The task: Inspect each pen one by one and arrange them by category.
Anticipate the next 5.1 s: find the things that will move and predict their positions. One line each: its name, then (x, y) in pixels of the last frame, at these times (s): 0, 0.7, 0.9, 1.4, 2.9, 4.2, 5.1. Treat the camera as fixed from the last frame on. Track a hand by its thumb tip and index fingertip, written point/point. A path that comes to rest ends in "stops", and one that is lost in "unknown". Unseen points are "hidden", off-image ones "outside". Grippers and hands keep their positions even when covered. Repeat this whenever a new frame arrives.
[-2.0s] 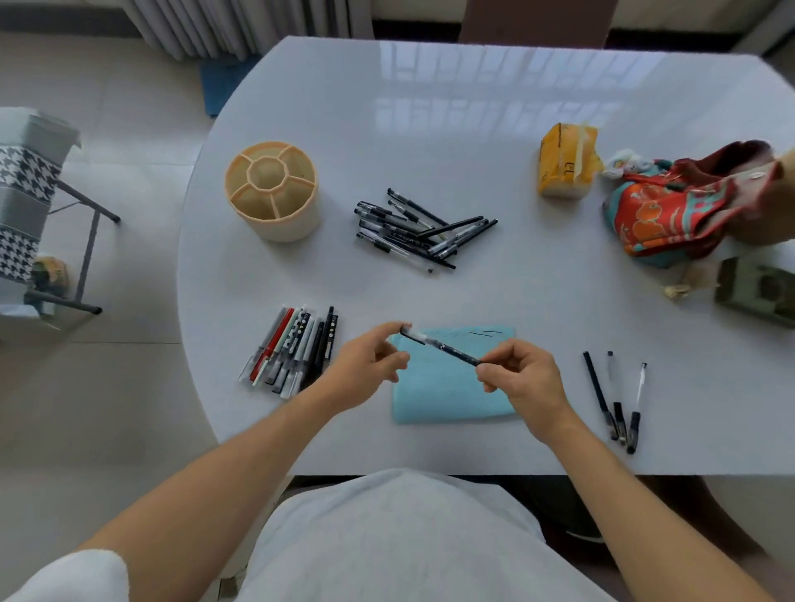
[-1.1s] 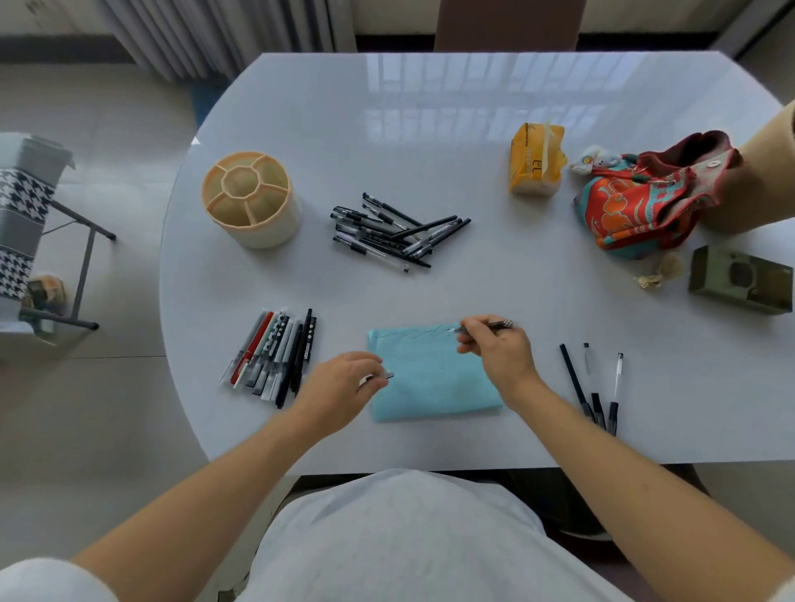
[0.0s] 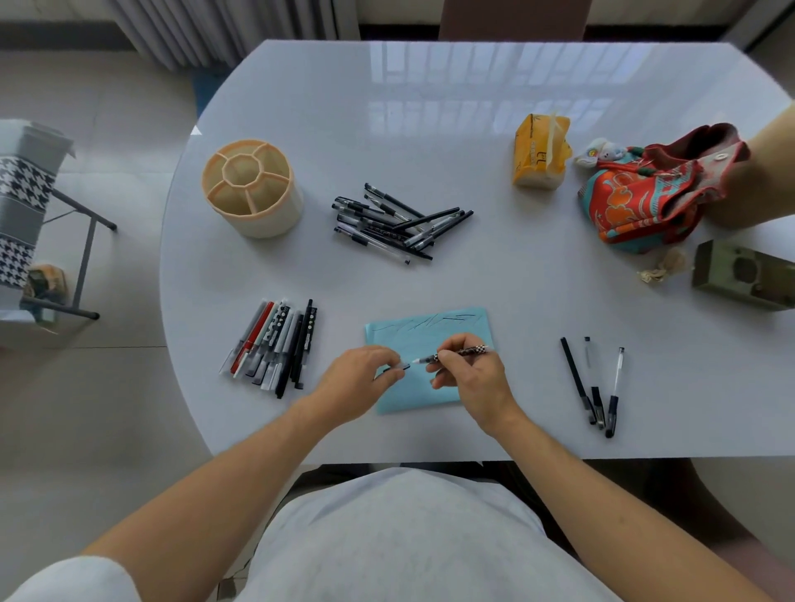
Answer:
black patterned pen with clear cap: (447, 355) (417, 349) (370, 326) (318, 335) (313, 342) stops
clear pen with black cap: (371, 245) (371, 245) (371, 245) (368, 246) (475, 337) (460, 358) (560, 361)
left hand: (401, 368)/(399, 367) (387, 369)/(384, 372) (354, 355)/(354, 351) (304, 366)/(299, 360) (393, 381)/(392, 377) (412, 370)/(406, 376) (376, 393)/(381, 373)
right hand: (444, 354)/(441, 357) (409, 347)/(408, 352) (390, 313)/(392, 319) (408, 266)/(411, 264) (460, 334)/(455, 333) (445, 355)/(438, 361) (556, 377)/(559, 369)

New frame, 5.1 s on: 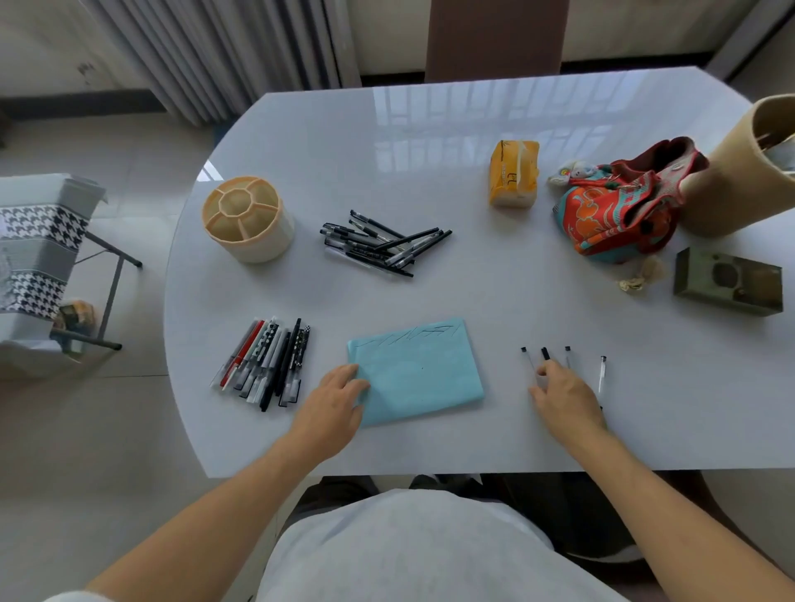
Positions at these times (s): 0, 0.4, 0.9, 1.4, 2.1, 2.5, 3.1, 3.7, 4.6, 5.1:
clear pen with black cap: (534, 369) (529, 373) (522, 378) (515, 383) stops
black pen with clear cap: (416, 248) (416, 248) (417, 248) (404, 338) (407, 367) (444, 347) (389, 356) (406, 355) (381, 347) (344, 329)
left hand: (358, 406)/(364, 386) (352, 407)/(363, 384) (344, 408)/(362, 383) (348, 372)/(350, 359) (369, 378)/(357, 390) (354, 362)/(335, 378) (354, 393)/(353, 396) (354, 380)/(351, 388) (350, 371)/(347, 380) (330, 363)/(336, 356)
right hand: (539, 388)/(543, 380) (451, 302)/(450, 300) (414, 254)/(423, 263) (395, 340)/(393, 345) (400, 362)/(385, 373) (435, 343)/(424, 352) (380, 359)/(370, 353) (396, 358)/(393, 359) (361, 354)/(360, 362) (362, 289)/(363, 307)

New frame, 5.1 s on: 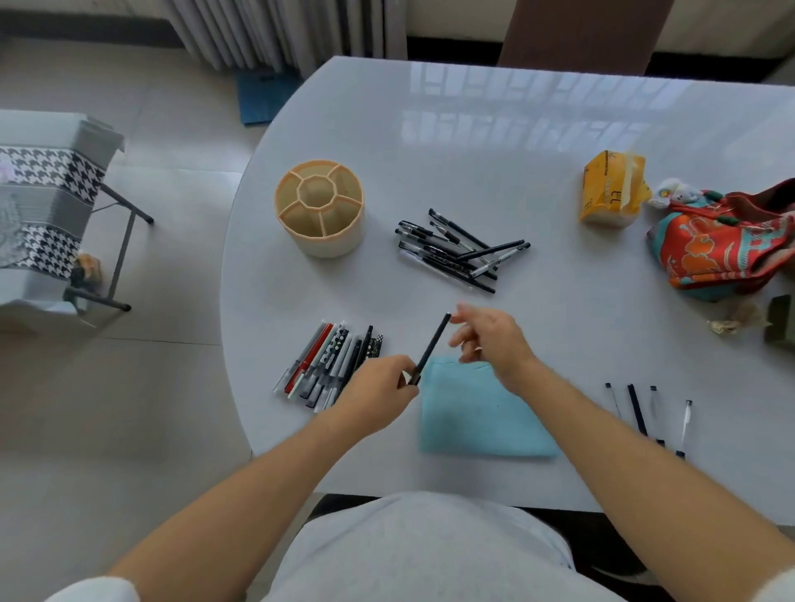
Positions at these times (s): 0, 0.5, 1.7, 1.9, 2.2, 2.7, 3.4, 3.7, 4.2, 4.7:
black pen with clear cap: (430, 349) (361, 357) hidden hidden hidden hidden hidden hidden hidden hidden
white-barrel pen with black ends: (501, 259) (499, 260) (490, 380) (467, 376) (474, 370) (492, 399) (482, 395) (459, 376) (355, 358) hidden
solid black pen: (491, 251) (491, 251) (491, 251) (491, 251) (491, 251) (491, 251) (491, 251) (491, 251) (475, 238) (496, 274)
left hand: (413, 384)/(417, 376) (355, 394)/(342, 385) (436, 414)/(429, 414) (435, 412)/(428, 414) (435, 413)/(427, 412) (437, 401)/(435, 400) (446, 403)/(438, 408) (429, 394)/(420, 403) (341, 384)/(338, 377) (381, 369)/(380, 355)
right hand: (456, 309)/(451, 326) (489, 261)/(492, 267) (477, 377)/(470, 373) (454, 374)/(455, 374) (463, 371)/(460, 370) (482, 397)/(482, 399) (473, 393)/(472, 399) (449, 372)/(449, 379) (482, 245)/(495, 263) (469, 290)/(471, 293)

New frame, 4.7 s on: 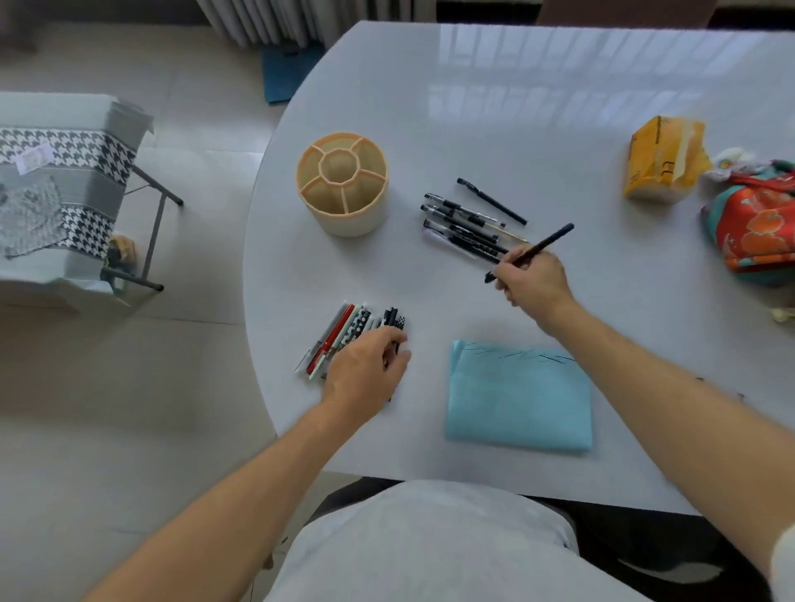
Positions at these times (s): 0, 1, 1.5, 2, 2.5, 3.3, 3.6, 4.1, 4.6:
solid black pen: (530, 252) (611, 374) (584, 372) (581, 385) (544, 386) (376, 331) (365, 361) stops
translucent white pen: (458, 249) (458, 249) (458, 249) (458, 249) (458, 249) (458, 249) (457, 250) (465, 319) (531, 419)
left hand: (404, 352)/(402, 337) (477, 395)/(471, 394) (476, 397)/(470, 399) (487, 389)/(483, 388) (500, 384)/(491, 392) (366, 364)/(362, 357) (352, 370)/(346, 356) (418, 336)/(416, 292) (483, 419)/(482, 429)
right hand: (498, 271)/(500, 274) (596, 366)/(587, 367) (570, 372)/(563, 369) (566, 382)/(563, 384) (532, 382)/(526, 390) (501, 265)/(494, 263) (493, 263)/(494, 267) (503, 349)/(505, 349) (509, 414)/(497, 420)

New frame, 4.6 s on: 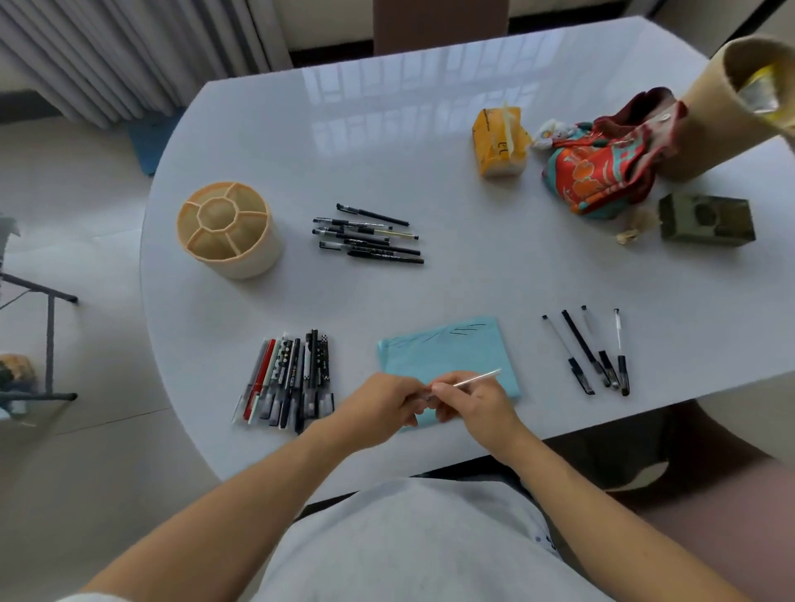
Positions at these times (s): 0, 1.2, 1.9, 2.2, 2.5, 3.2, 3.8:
translucent white pen: (457, 385) (466, 336) (455, 373) (457, 369) (464, 366) hidden hidden
left hand: (418, 400)/(419, 410) (405, 390)/(401, 393) (418, 384)/(415, 384) (421, 382)/(416, 392) (434, 391)/(432, 380) (392, 407)/(399, 394) (390, 407)/(396, 394)
right hand: (434, 386)/(427, 396) (455, 336)/(451, 340) (439, 374)/(438, 379) (441, 371)/(437, 377) (458, 365)/(458, 367) (531, 326)/(531, 306) (411, 268)/(406, 258)

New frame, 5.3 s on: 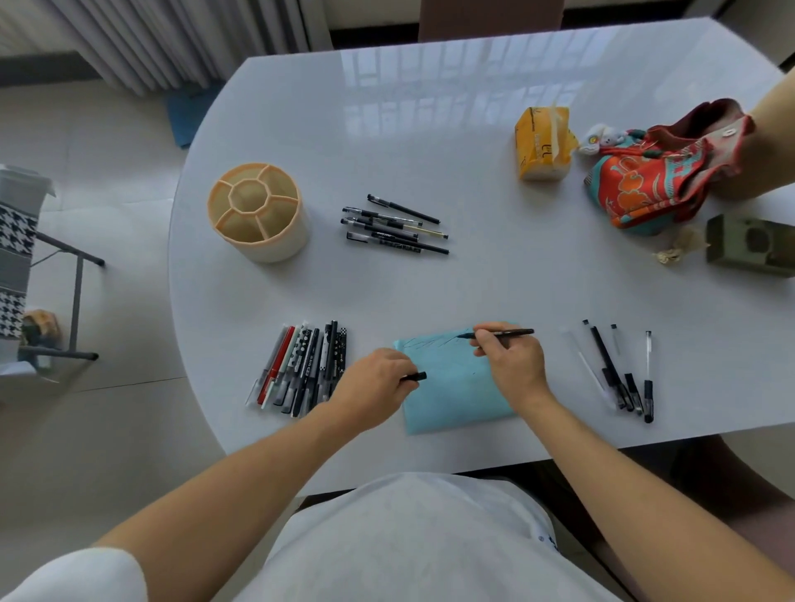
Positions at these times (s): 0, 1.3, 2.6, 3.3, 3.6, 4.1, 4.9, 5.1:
black capped pen: (497, 334) (471, 380) (340, 362) (397, 365) stops
slim black pen: (412, 243) (412, 243) (407, 244) (460, 353) (496, 379) (554, 335) (516, 335) (527, 346)
left hand: (415, 378)/(413, 374) (439, 387)/(437, 386) (339, 390)/(329, 387) (415, 357)/(413, 321) (453, 390)/(458, 389) (436, 385)/(434, 381) (446, 387)/(444, 386) (450, 376)/(448, 371)
right hand: (482, 332)/(475, 334) (466, 379)/(464, 381) (444, 249)/(439, 239) (483, 346)/(480, 344) (486, 376)/(478, 378) (533, 328)/(525, 336) (501, 336)/(497, 337) (510, 346)/(507, 349)

